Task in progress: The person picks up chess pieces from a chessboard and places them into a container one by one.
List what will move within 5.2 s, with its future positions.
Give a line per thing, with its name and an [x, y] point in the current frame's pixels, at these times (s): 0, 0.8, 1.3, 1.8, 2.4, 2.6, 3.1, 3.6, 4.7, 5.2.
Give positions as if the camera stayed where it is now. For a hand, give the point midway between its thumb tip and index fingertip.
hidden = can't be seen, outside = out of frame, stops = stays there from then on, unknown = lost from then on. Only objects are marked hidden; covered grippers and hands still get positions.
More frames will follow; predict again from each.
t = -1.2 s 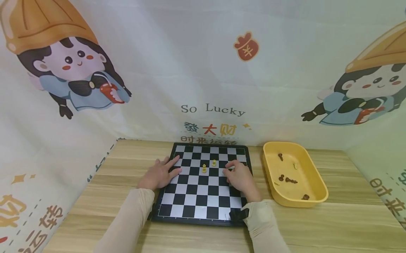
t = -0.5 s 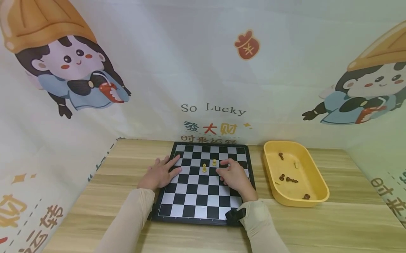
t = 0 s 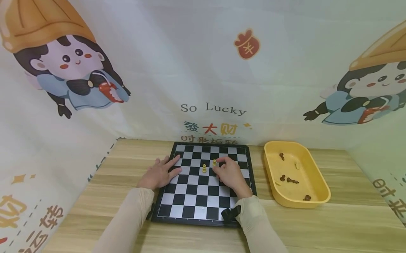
small yellow chess piece: [214, 162] [215, 163] [215, 163] [215, 163] [217, 161] [220, 159] [230, 155] [238, 152] [262, 153] [267, 156]
right hand: [209, 161] [208, 161] [208, 161] [208, 163] [211, 161] [213, 158] [222, 155] [230, 152] [253, 152] [259, 155]

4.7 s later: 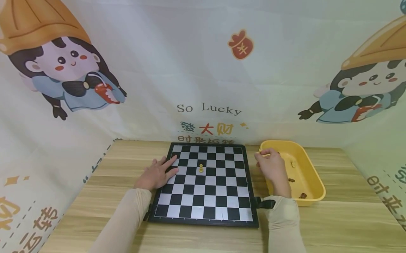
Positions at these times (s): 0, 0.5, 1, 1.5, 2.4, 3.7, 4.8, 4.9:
small yellow chess piece: [258, 153] [263, 155] [268, 156] [273, 158] hidden hidden hidden hidden
right hand: [250, 152] [255, 154] [259, 155] [263, 156] [267, 155] [251, 152] [234, 152] [233, 152]

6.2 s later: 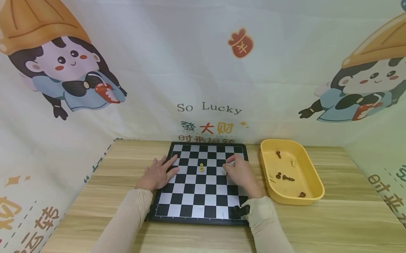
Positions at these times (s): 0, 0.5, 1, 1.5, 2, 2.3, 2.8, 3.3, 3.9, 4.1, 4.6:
tall yellow chess piece: [202, 167] [202, 167] [202, 167] [202, 167] [202, 168] [202, 167] [202, 166] [203, 166] [205, 163] [207, 161] [216, 155]
right hand: [219, 161] [213, 164] [202, 167] [197, 167] [197, 167] [197, 167] [197, 167] [198, 167] [200, 164] [202, 161] [210, 156]

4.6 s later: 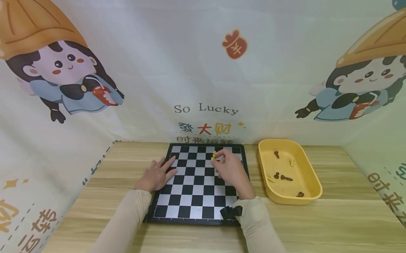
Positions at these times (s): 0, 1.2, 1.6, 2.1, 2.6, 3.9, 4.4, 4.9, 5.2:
tall yellow chess piece: [214, 156] [238, 149] [249, 149] [258, 152] [263, 157] hidden hidden hidden hidden
right hand: [208, 157] [230, 151] [240, 151] [249, 152] [253, 157] [261, 159] [262, 158] stops

